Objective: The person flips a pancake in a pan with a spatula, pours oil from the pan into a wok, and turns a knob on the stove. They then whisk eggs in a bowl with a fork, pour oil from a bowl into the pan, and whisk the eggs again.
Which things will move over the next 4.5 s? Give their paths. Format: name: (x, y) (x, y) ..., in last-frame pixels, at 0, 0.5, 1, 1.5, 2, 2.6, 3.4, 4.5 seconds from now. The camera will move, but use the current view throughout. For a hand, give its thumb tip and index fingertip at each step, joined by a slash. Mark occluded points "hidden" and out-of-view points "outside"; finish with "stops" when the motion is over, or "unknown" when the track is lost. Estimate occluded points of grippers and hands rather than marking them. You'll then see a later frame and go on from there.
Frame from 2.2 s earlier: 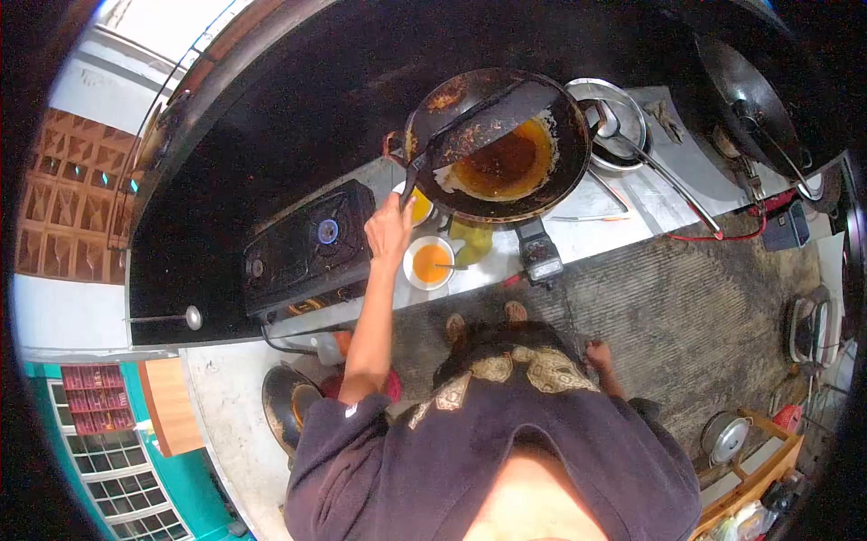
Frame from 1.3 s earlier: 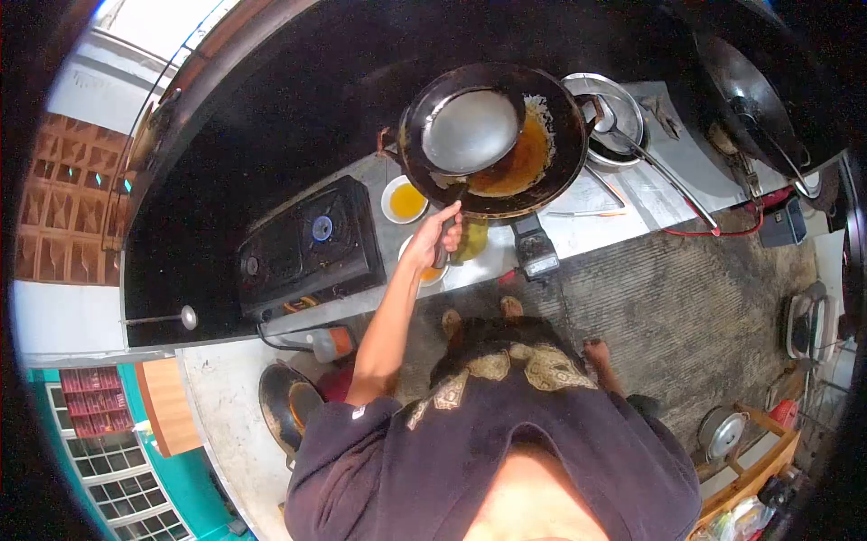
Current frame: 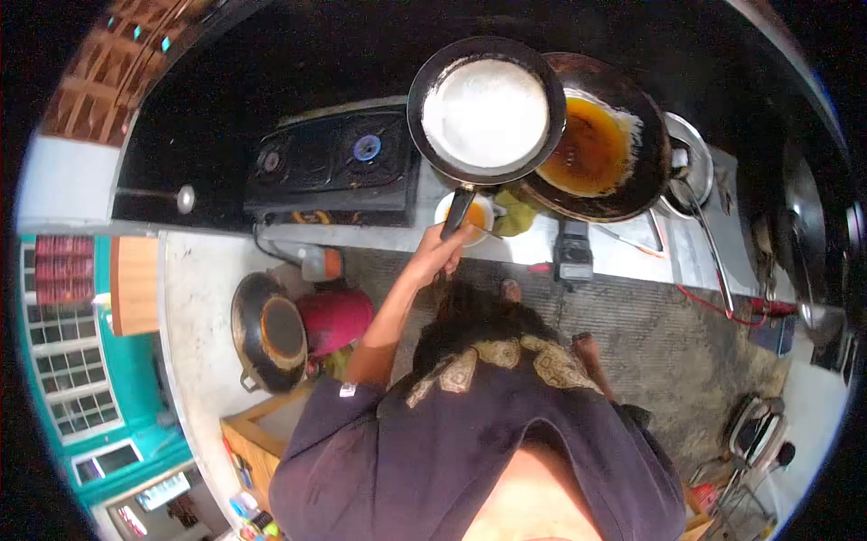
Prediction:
small black frying pan: (486, 112) (320, 153) (297, 167) (331, 148) (350, 143) (348, 146) (344, 144) (336, 155)
white bowl of oil: (466, 152) (466, 152) (466, 152) (465, 151) (458, 151) (443, 149) (407, 123) (350, 114)
left hand: (470, 228)/(462, 242) (329, 236)/(326, 251) (298, 242)/(297, 254) (322, 218)/(323, 229) (337, 215)/(339, 228) (334, 212)/(334, 222) (341, 215)/(342, 224) (339, 216)/(342, 224)
right hand: (569, 338)/(575, 341) (475, 237)/(474, 255) (489, 173)/(489, 178) (477, 167)/(476, 164) (473, 168)/(480, 160) (459, 167)/(466, 155) (432, 134)/(438, 126) (370, 114)/(375, 108)

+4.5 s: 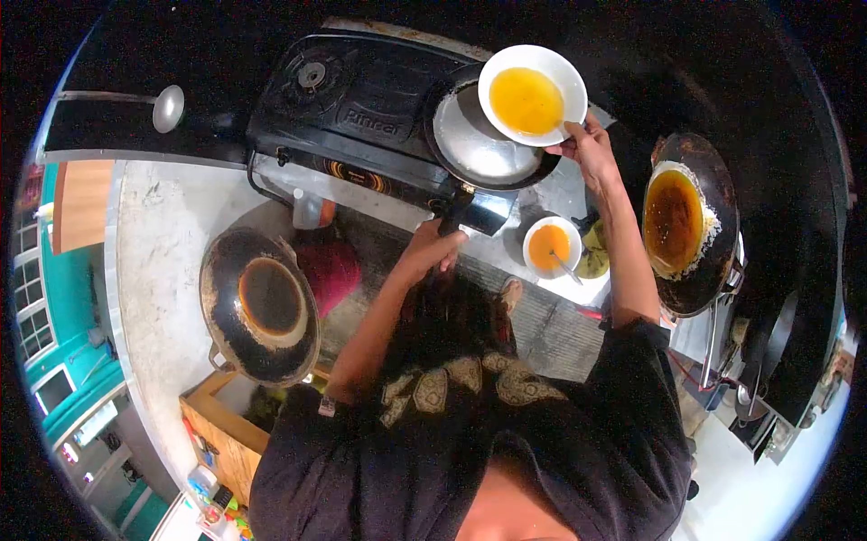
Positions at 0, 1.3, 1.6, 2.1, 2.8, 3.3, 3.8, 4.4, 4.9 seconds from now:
white bowl of oil: (532, 95) (535, 84) (536, 81) (538, 85) (548, 86) (547, 84) (545, 83) (549, 87) (579, 108)
left hand: (464, 235)/(458, 242) (466, 235)/(457, 242) (467, 235)/(457, 244) (468, 238)/(456, 248) (469, 240)/(457, 247) (471, 239)/(459, 246) (470, 238)/(455, 248) (464, 239)/(456, 245) (441, 237)/(435, 243)
right hand: (567, 119)/(563, 106) (570, 107)/(570, 92) (570, 105)/(573, 90) (570, 111)/(568, 98) (581, 113)/(581, 97) (582, 110)/(580, 97) (577, 111)/(572, 99) (579, 116)/(574, 105) (599, 142)/(592, 130)

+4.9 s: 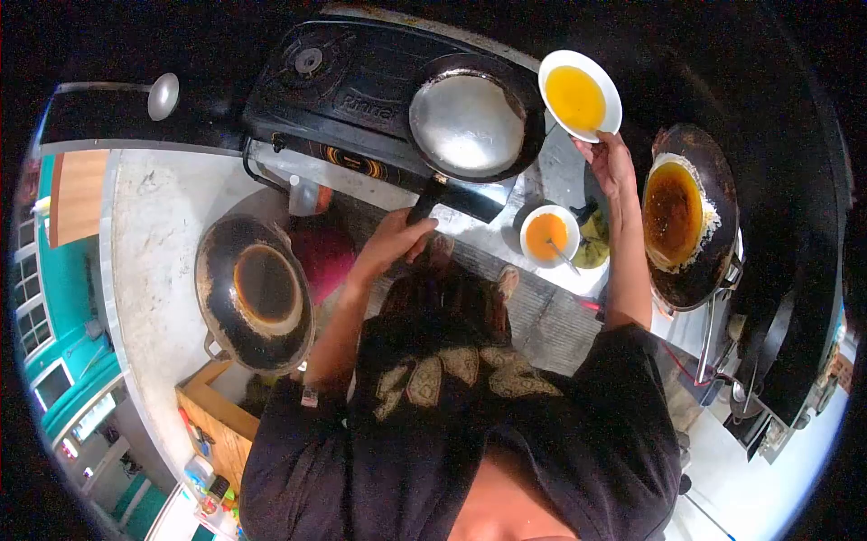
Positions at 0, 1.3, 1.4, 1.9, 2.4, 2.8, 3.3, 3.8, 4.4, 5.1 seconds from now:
small black frying pan: (471, 120) (483, 101) (480, 98) (494, 89) (514, 98) (516, 107) (514, 101) (510, 86) (499, 75) (485, 83)
white bowl of oil: (580, 96) (595, 140) (592, 145) (588, 158) (582, 157) stops
left hand: (437, 223)/(431, 228) (464, 222)/(454, 229) (464, 221)/(455, 228) (487, 214)/(477, 220) (485, 209)/(477, 214) (474, 214)/(460, 224) (474, 214)/(459, 225) (472, 201)/(460, 210) (464, 194)/(447, 203) (439, 200)/(425, 202)
right hand: (599, 131)/(592, 119) (601, 172)/(600, 163) (597, 177)/(598, 167) (590, 185)/(590, 175) (581, 180)/(580, 172) (581, 175)/(579, 168) (579, 175)/(578, 168) (587, 203)/(600, 203) (581, 247)/(589, 239) (578, 254)/(580, 249)

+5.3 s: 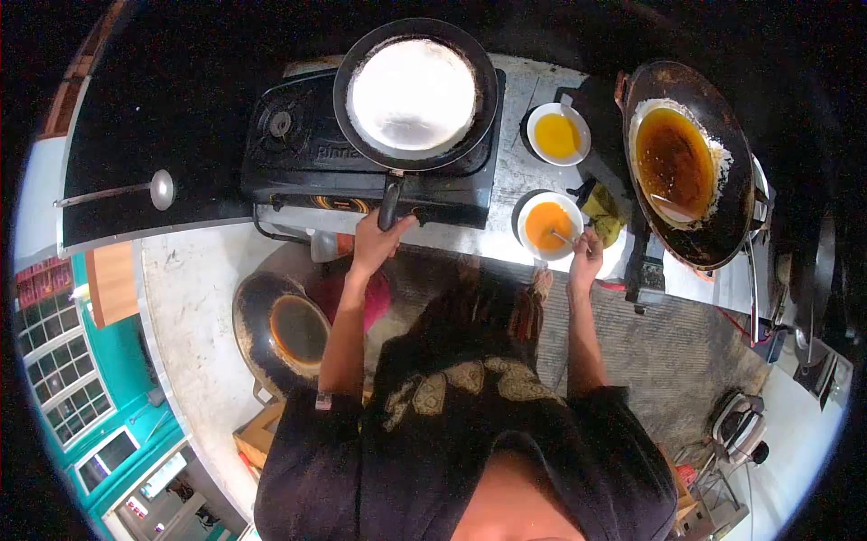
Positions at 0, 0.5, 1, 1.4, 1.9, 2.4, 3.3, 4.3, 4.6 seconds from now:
small black frying pan: (415, 95) (410, 91) (404, 91) (408, 89) (402, 90) (398, 94) (428, 105) (432, 118) (435, 114)
left hand: (411, 218)/(400, 226) (409, 215)/(396, 225) (403, 215)/(389, 223) (402, 212)/(385, 222) (400, 214)/(384, 218) (388, 215)/(372, 216) (426, 216)/(415, 219) (435, 211)/(427, 223) (440, 216)/(431, 225)
right hand: (582, 238)/(583, 231) (582, 240)/(583, 235) (582, 241)/(584, 233) (584, 240)/(585, 234) (583, 244)/(584, 238) (583, 245)/(585, 239) (583, 262)/(586, 255) (560, 300)/(559, 295) (557, 338)/(557, 336)

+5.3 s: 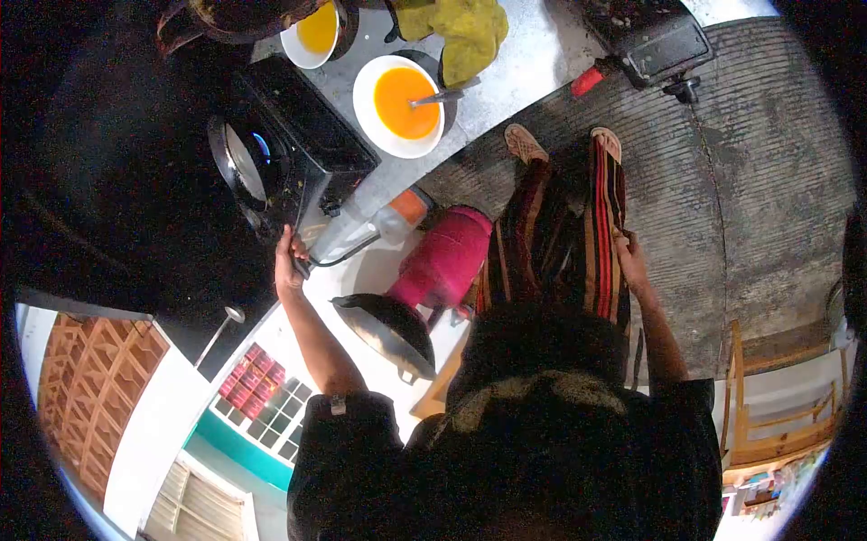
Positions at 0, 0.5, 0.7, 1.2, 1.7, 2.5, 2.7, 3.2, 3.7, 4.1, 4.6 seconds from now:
white bowl of beaten eggs: (400, 105) (400, 105) (400, 105) (400, 105) (401, 106) (332, 212) (313, 291) (270, 325) (236, 304) (229, 282) (227, 287)
metal fork: (438, 99) (438, 99) (438, 99) (438, 99) (438, 99) (438, 99) (448, 152) (376, 250) (301, 212) (278, 214) (278, 220)
left hand: (286, 226)/(292, 240) (264, 279)/(263, 288) (368, 287)/(344, 293) (406, 190)/(423, 183) (362, 134)/(396, 119) (308, 249)/(334, 204) (296, 315)/(316, 266) (270, 342)/(280, 301) (238, 318)/(243, 285) (231, 304)/(246, 265) (231, 301)/(236, 272)
right hand: (616, 234)/(619, 230) (627, 250)/(634, 243) (607, 286)/(614, 269) (614, 294)/(635, 276) (429, 114)/(457, 94) (345, 237)/(368, 197) (303, 315)/(310, 261) (278, 393)/(283, 380) (235, 316)/(238, 313) (209, 305)/(214, 298) (205, 305)/(209, 297)

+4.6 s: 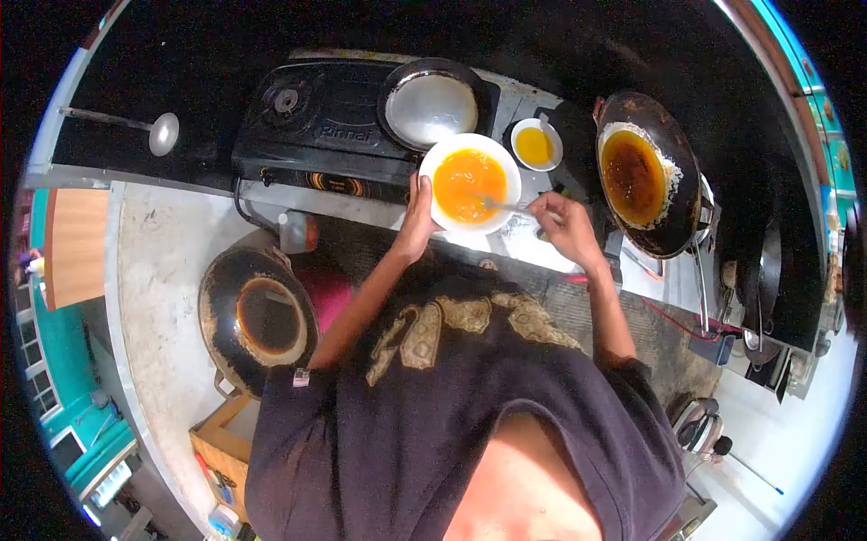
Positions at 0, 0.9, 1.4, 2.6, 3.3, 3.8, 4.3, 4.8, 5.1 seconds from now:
white bowl of beaten eggs: (470, 184) (483, 193) (476, 201) (464, 200) (453, 205) (407, 210) (354, 253) (327, 267) (325, 255)
metal fork: (507, 207) (514, 201) (511, 216) (499, 202) (484, 212) (438, 221) stops
left hand: (421, 178)/(434, 169) (435, 183)/(447, 176) (429, 192)/(443, 187) (415, 193)/(429, 186) (402, 203)/(420, 194) (356, 222)/(372, 206) (314, 287)/(325, 269) (296, 302)/(308, 279) (292, 294)/(304, 271)
right hand: (542, 207)/(539, 206) (549, 215)/(548, 215) (540, 218)/(540, 220) (528, 216)/(525, 216) (515, 223)/(514, 217) (518, 198)/(538, 179) (403, 80)/(411, 51) (419, 77)/(429, 52) (435, 110)/(439, 114)

